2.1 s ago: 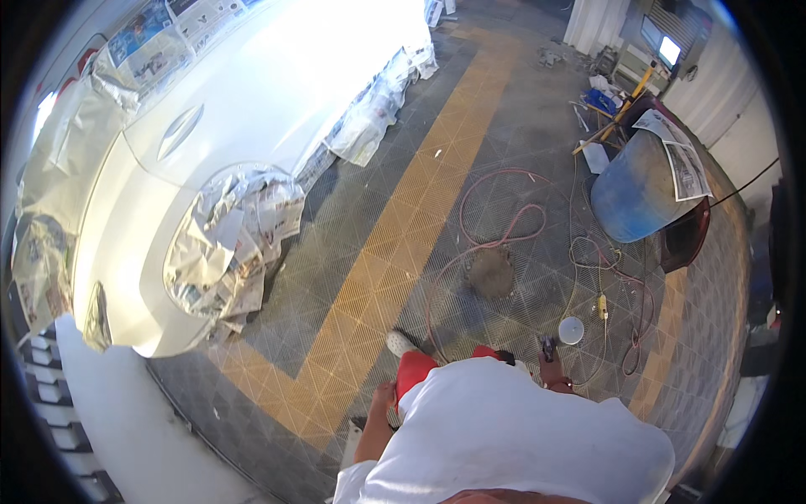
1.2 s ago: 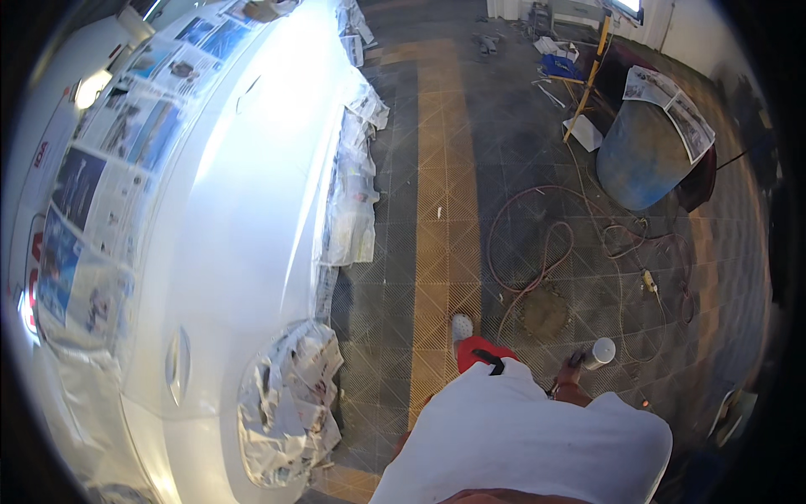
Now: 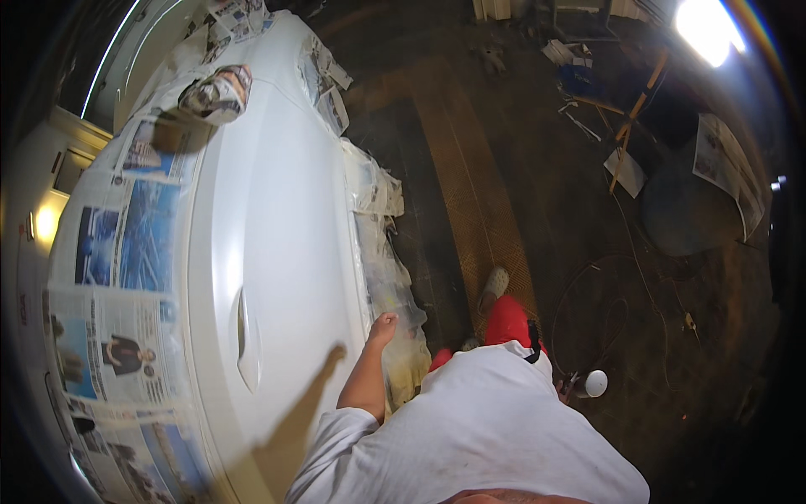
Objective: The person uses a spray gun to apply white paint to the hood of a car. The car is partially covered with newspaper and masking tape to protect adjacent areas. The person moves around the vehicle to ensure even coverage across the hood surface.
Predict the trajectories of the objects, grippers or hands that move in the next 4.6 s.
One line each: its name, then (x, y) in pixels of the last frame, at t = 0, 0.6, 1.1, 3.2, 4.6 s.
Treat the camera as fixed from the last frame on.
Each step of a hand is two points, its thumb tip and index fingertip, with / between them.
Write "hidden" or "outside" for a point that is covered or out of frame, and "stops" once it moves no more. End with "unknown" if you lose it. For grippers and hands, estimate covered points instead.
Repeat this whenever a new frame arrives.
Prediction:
metal spray gun with paint cup and air hose: (582, 384) (591, 229) (551, 134) (400, 3) (352, 10)
left hand: (397, 316)/(394, 315) (404, 245)/(399, 253) (394, 163)/(394, 172) (421, 59)/(423, 63) (293, 64)/(310, 81)
right hand: (561, 381)/(575, 383) (572, 223)/(588, 220) (529, 142)/(540, 140) (398, 8)/(403, 9) (357, 14)/(361, 16)

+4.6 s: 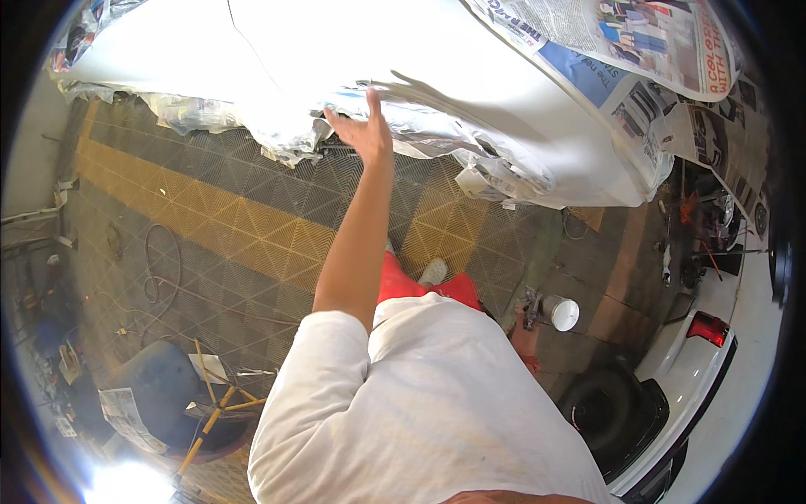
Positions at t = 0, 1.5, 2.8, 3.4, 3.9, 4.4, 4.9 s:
metal spray gun with paint cup and air hose: (544, 309) (524, 257) (270, 184) (167, 128) (139, 133) (94, 124) (69, 127)
left hand: (377, 90)/(326, 112) (359, 347)/(351, 345) (232, 329)/(237, 330) (179, 275)/(185, 279) (96, 241)/(101, 243) (101, 229)/(107, 232) (80, 219)/(85, 221)
right hand: (522, 310)/(524, 311) (504, 269)/(505, 264) (269, 207)/(271, 188) (167, 145)/(168, 131) (136, 152)/(139, 135) (90, 137)/(96, 126) (67, 138)/(69, 130)

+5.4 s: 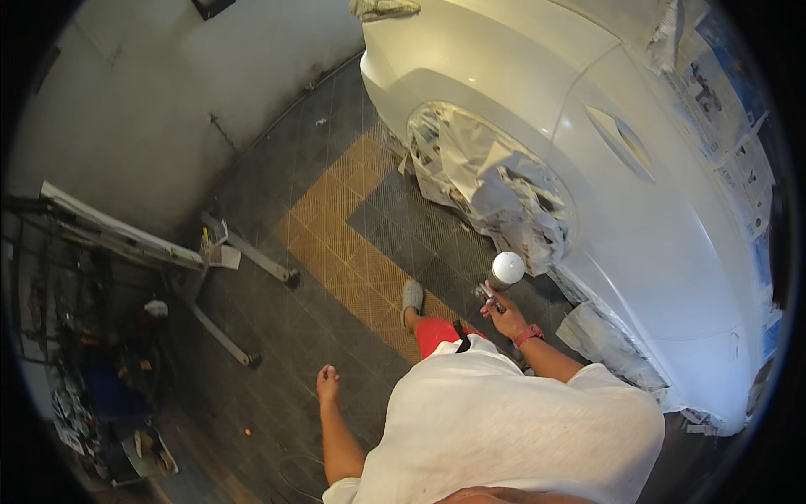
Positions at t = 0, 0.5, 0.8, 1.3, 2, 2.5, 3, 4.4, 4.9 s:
metal spray gun with paint cup and air hose: (496, 283) (390, 166) (347, 123) (358, 117) (376, 113) (376, 149) (345, 160) (330, 160) (340, 159)
left hand: (331, 368)/(331, 366) (383, 237)/(390, 233) (363, 193)/(370, 197) (347, 187)/(353, 193) (344, 171)/(358, 176) (274, 243)/(274, 251) (323, 221)/(332, 223) (317, 223)/(324, 221) (322, 223)/(331, 219)
right hand: (486, 302)/(486, 282) (382, 185)/(380, 167) (331, 135)/(338, 126) (351, 116)/(347, 131) (368, 110)/(360, 129) (365, 146)/(376, 151) (334, 159)/(345, 162) (316, 162)/(326, 161) (325, 162)/(336, 160)

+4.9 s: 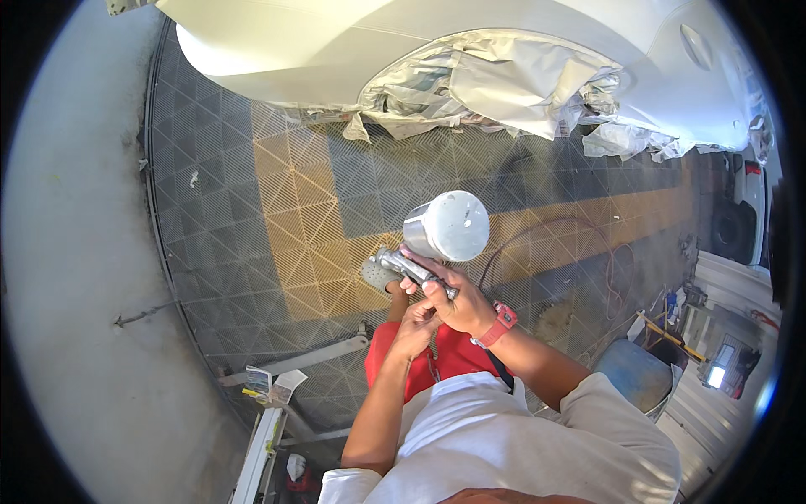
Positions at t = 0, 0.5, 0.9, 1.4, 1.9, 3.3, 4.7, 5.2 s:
metal spray gun with paint cup and air hose: (423, 252) (493, 204) (534, 174) (579, 160) (587, 146) (629, 130) (695, 142) (527, 73)
left hand: (447, 316)/(451, 303) (475, 282)/(481, 273) (490, 263)/(494, 246) (377, 341)/(372, 337) (386, 294)/(377, 286) (375, 274)/(363, 270) (351, 287)/(343, 286) (348, 287)/(341, 285)
right hand: (423, 284)/(408, 254) (483, 234)/(472, 192) (524, 203)/(513, 158) (568, 187)/(564, 146) (583, 175)/(569, 136) (628, 135)/(591, 132) (699, 137)/(665, 135) (533, 86)/(492, 82)

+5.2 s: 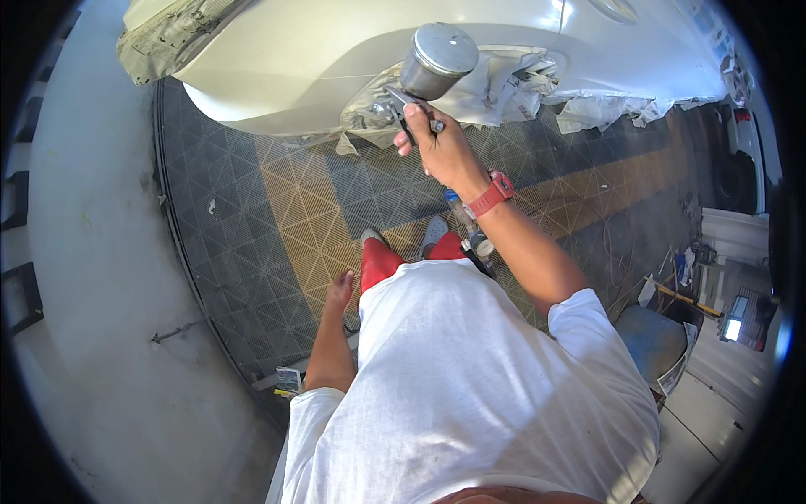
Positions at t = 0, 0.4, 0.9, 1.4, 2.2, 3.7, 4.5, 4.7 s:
metal spray gun with paint cup and air hose: (414, 94) (531, 79) (642, 88) (518, 57) (422, 45) (366, 60) (352, 50) (450, 49)
left hand: (351, 272)/(347, 273) (353, 279)/(348, 280) (350, 265)/(345, 265) (349, 273)/(345, 274) (340, 281)/(336, 282) (403, 172)/(419, 171) (371, 167)/(388, 150) (376, 186)/(388, 174)
right hand: (411, 105)/(400, 105) (534, 79)/(511, 81) (644, 78)/(616, 86) (515, 58)/(487, 66) (412, 52)/(404, 60) (361, 67)/(353, 82) (334, 65)/(333, 69) (443, 54)/(424, 73)

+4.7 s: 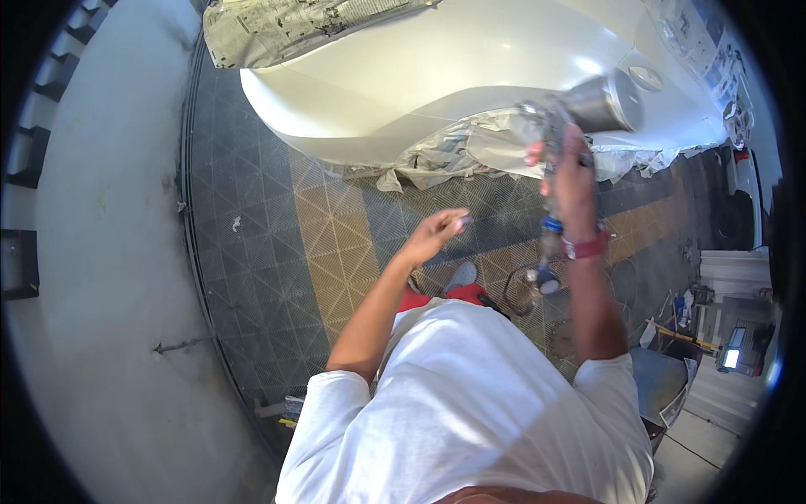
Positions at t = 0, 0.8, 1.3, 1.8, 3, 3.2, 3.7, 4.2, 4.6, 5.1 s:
metal spray gun with paint cup and air hose: (567, 121) (382, 90) (507, 76) (602, 106) (681, 121) (693, 127) (654, 90) (657, 130) (662, 125) (664, 110)
left hand: (458, 222)/(464, 213) (362, 307)/(359, 311) (366, 303)/(362, 305) (365, 282)/(360, 284) (373, 279)/(370, 283) (377, 283)/(372, 286) (374, 297)/(369, 302) (419, 282)/(412, 282) (560, 128)/(567, 93) (597, 76)/(608, 46)
right hand: (566, 125)/(538, 133) (365, 103)/(358, 102) (508, 78)/(480, 86) (610, 109)/(572, 112) (690, 122)/(664, 123) (698, 117)/(674, 119) (663, 88)/(628, 91) (663, 137)/(634, 126) (669, 135)/(644, 126) (669, 118)/(648, 108)

